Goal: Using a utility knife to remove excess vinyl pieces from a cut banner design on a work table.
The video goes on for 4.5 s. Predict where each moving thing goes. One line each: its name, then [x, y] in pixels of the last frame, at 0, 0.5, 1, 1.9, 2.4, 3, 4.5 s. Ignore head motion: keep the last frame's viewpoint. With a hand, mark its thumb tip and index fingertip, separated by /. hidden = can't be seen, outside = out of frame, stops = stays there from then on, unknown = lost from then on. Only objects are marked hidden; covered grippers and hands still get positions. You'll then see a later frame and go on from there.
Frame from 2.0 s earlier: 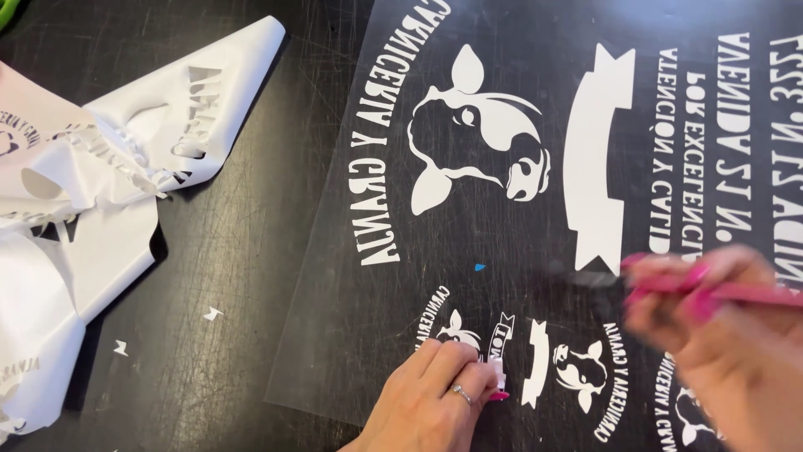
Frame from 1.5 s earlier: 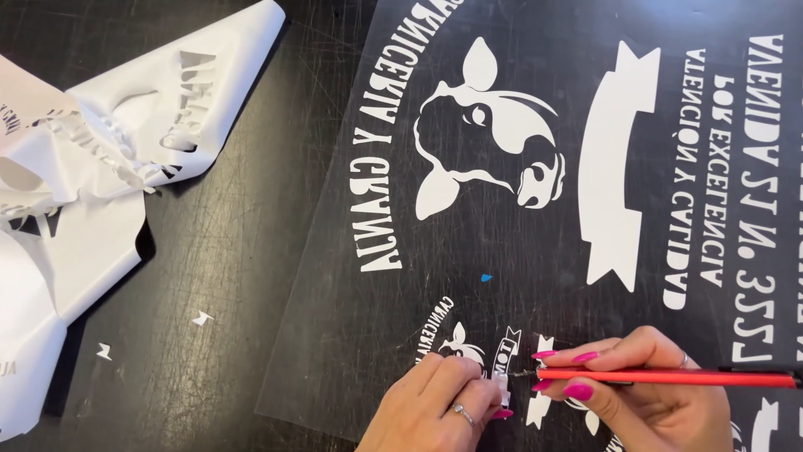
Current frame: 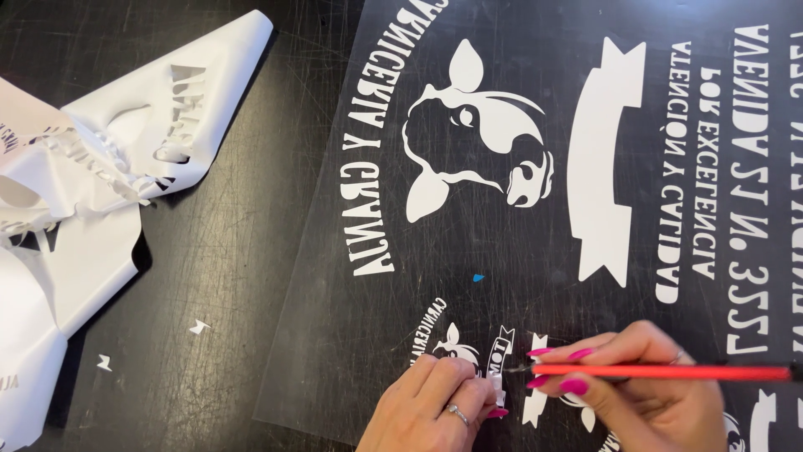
left hand: [485, 386]/[486, 386] [504, 394]/[493, 381] [478, 379]/[478, 391] [478, 378]/[483, 381] [479, 378]/[485, 381] [480, 376]/[482, 380] [491, 391]/[485, 399]
right hand: [565, 379]/[577, 378] [563, 374]/[576, 374] [561, 375]/[572, 372] [559, 371]/[568, 368] [559, 375]/[573, 369] [558, 379]/[570, 372] [559, 371]/[561, 369]

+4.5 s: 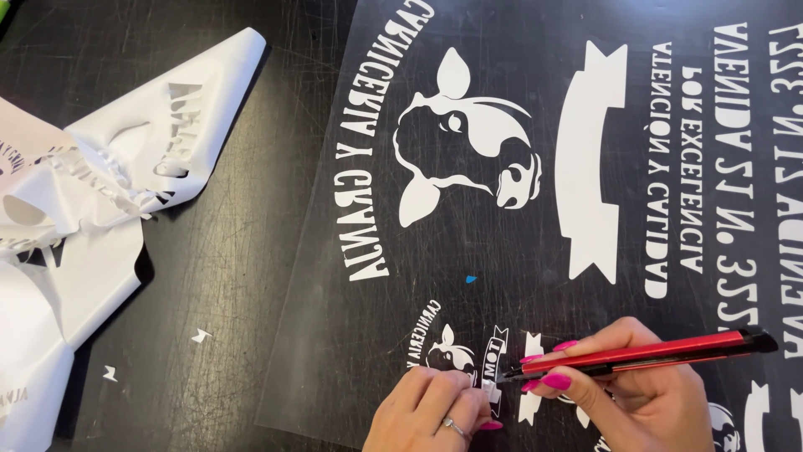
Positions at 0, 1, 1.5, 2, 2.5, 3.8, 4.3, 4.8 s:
left hand: [484, 390]/[478, 398] [472, 387]/[475, 406] [474, 405]/[470, 417] [496, 421]/[490, 388] [495, 402]/[481, 382] [482, 390]/[477, 394] [476, 395]/[481, 399] [477, 394]/[478, 403]
right hand: [549, 369]/[552, 366] [548, 366]/[555, 363] [549, 367]/[535, 366] [553, 365]/[537, 372] [552, 363]/[548, 369] [548, 361]/[554, 360] [548, 361]/[548, 367] [552, 365]/[550, 369]

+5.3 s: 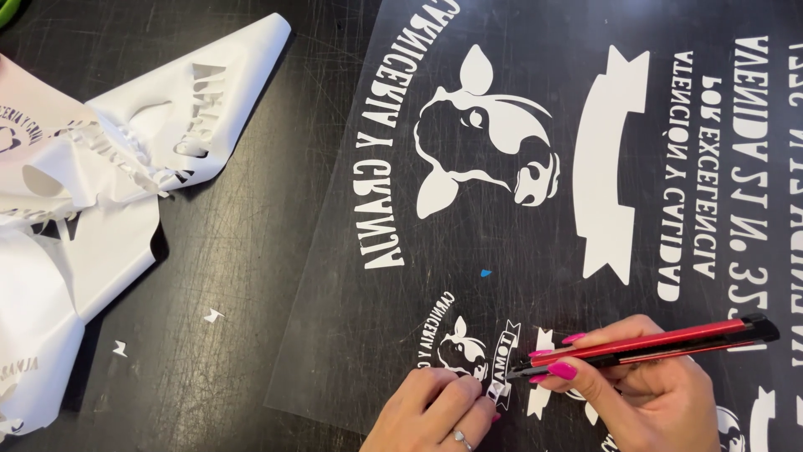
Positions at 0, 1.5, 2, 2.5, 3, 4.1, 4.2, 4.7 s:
red and black utility knife: [645, 349] [651, 354] [650, 353] [647, 353] [646, 352] [650, 354] [651, 355] [656, 361]
left hand: [486, 389]/[485, 400] [490, 397]/[496, 388] [494, 396]/[495, 389] [493, 393]/[493, 384] [489, 395]/[490, 391] [495, 395]/[495, 395] stops

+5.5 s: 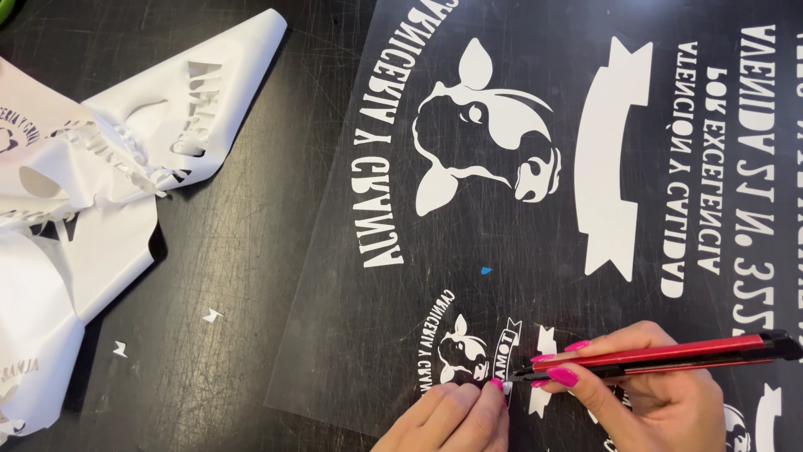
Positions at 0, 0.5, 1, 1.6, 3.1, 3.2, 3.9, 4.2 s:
red and black utility knife: [660, 358] [658, 360] [656, 358] [657, 356] [651, 353] [652, 352] [641, 348] [651, 352]
small white vinyl scrap: [506, 388] [506, 390] [506, 390] [507, 390] [501, 395] [501, 394] [495, 408] [494, 419]
left hand: [497, 388]/[494, 383] [497, 387]/[497, 385] [497, 387]/[497, 386] [500, 389]/[498, 383] [493, 405]/[495, 411] [489, 404]/[496, 428] [473, 425]/[483, 431] [476, 403]/[471, 408]
right hand: [556, 363]/[565, 362] [557, 366]/[564, 361] [554, 364]/[563, 362] [555, 362]/[566, 363] [561, 367]/[568, 365] [566, 367]/[572, 365] [563, 367]/[561, 363] [571, 372]/[575, 358]

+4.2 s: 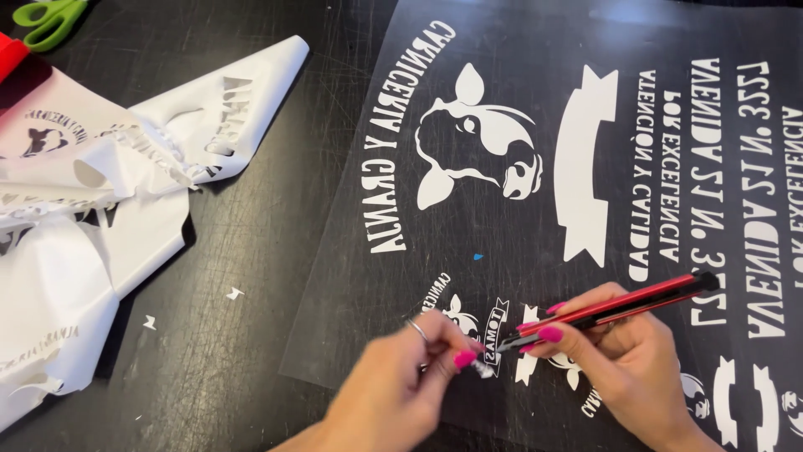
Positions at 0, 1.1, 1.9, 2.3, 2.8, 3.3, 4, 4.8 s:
red and black utility knife: [612, 311] outside [621, 322] [619, 319] [619, 320] [618, 320] [625, 340] [617, 373]
left hand: [466, 355]/[462, 360] [478, 407]/[457, 317] [466, 384]/[466, 325] [469, 383]/[469, 326] stops
right hand: [548, 331]/[552, 321] [780, 248]/[774, 213] [549, 313]/[538, 336] [546, 310]/[535, 343] [546, 311]/[541, 321] [547, 313]/[537, 353] [543, 323]/[544, 325] [530, 335]/[543, 328]

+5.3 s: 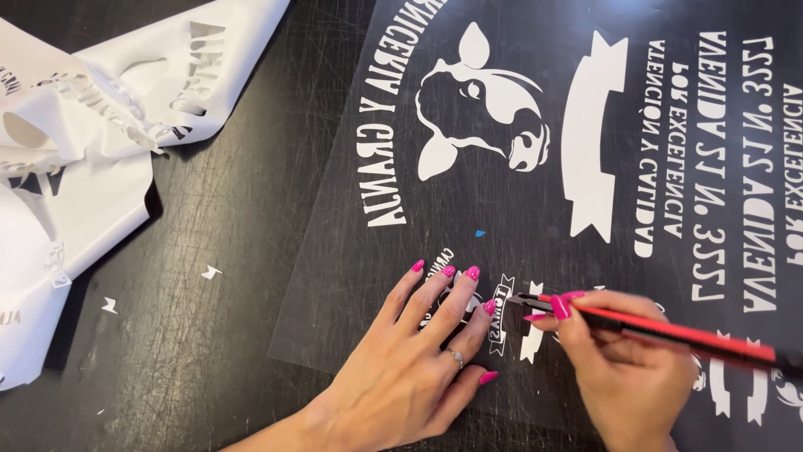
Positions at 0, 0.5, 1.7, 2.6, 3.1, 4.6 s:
red and black utility knife: [652, 331] [646, 316] [636, 313] outside outside [644, 322]
clear sheet with white vinyl cow designs: [593, 213] [593, 213] [593, 213] [593, 213] [593, 213] [634, 268]
left hand: [488, 373]/[491, 312] [490, 370]/[491, 313] [492, 374]/[489, 314] [462, 369]/[507, 320] outside [449, 377]/[456, 331]
right hand: [563, 307]/[576, 305] [558, 301]/[563, 301] [552, 301]/[544, 325] [793, 299]/[787, 260] outside [540, 306]/[545, 285]

